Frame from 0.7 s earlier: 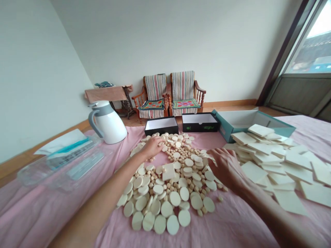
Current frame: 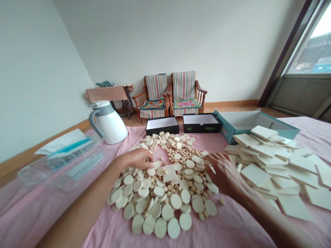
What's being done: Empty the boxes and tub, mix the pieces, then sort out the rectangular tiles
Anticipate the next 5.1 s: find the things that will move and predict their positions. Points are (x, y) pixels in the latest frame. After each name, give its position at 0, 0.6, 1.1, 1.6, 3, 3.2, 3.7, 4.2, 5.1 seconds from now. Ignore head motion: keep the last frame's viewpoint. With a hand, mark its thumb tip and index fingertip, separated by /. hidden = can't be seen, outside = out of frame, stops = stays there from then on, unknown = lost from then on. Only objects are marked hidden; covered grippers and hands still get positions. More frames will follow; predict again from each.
pale rectangular wooden tile: hidden hidden hidden (178, 145) (192, 170) (201, 161) (272, 148) (277, 168) hidden
left hand: (154, 164)/(154, 163) (162, 132)/(160, 128) (170, 143)/(172, 143) (173, 149)/(170, 144) (191, 162)/(189, 153) (181, 162)/(180, 154) (157, 161)/(155, 157) (156, 162)/(155, 160) (157, 165)/(157, 162)
right hand: (207, 164)/(206, 167) (206, 165)/(203, 167) (206, 165)/(204, 168) (206, 165)/(205, 169) (193, 178)/(187, 159) (203, 167)/(201, 155) (268, 150)/(272, 143) (277, 173)/(273, 164) (238, 163)/(235, 166)

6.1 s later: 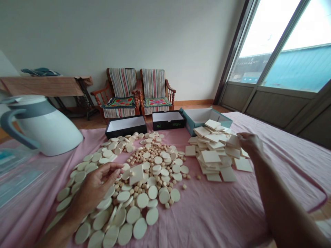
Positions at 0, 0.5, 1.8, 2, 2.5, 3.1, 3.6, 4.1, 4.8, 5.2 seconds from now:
pale rectangular wooden tile: (190, 150) (188, 152) (206, 158) stops
pale square wooden tile: (137, 174) (137, 174) (137, 174) (137, 174) (137, 174) (137, 174) (137, 174) (138, 168) (143, 159) (138, 168)
left hand: (123, 171)/(123, 168) (121, 172)/(122, 168) (119, 171)/(121, 168) (107, 166)/(110, 163) (93, 161)/(95, 159) (108, 158)/(109, 159) (108, 163)/(108, 157) (137, 176)/(138, 164) (143, 165)/(146, 147) (134, 177)/(141, 158)
right hand: (241, 135)/(238, 134) (188, 155)/(188, 152) (214, 141)/(220, 138) (176, 161)/(176, 158) (163, 171)/(159, 168) (163, 171)/(162, 173) (164, 171)/(163, 176) (164, 171)/(164, 176) (166, 170)/(163, 173) (161, 172)/(160, 160)

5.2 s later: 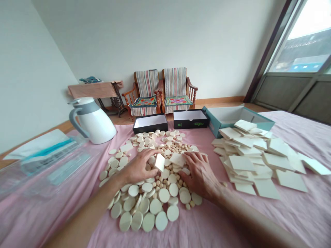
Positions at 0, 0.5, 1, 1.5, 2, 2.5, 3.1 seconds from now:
pale square wooden tile: (160, 163) (156, 165) (157, 158) (173, 172) (210, 150) (278, 140) hidden
pale rectangular wooden tile: (178, 160) (185, 155) (237, 152) (246, 141) (246, 141) (246, 141) hidden
left hand: (156, 170)/(162, 154) (156, 173)/(161, 156) (160, 164)/(161, 150) (172, 182)/(174, 156) (173, 172)/(174, 155) (168, 166)/(171, 156) (159, 163)/(163, 158)
right hand: (181, 170)/(181, 158) (189, 163)/(189, 153) (244, 156)/(242, 148) (184, 186)/(179, 165) (215, 160)/(216, 148) (272, 142)/(290, 141) (233, 145)/(231, 140)

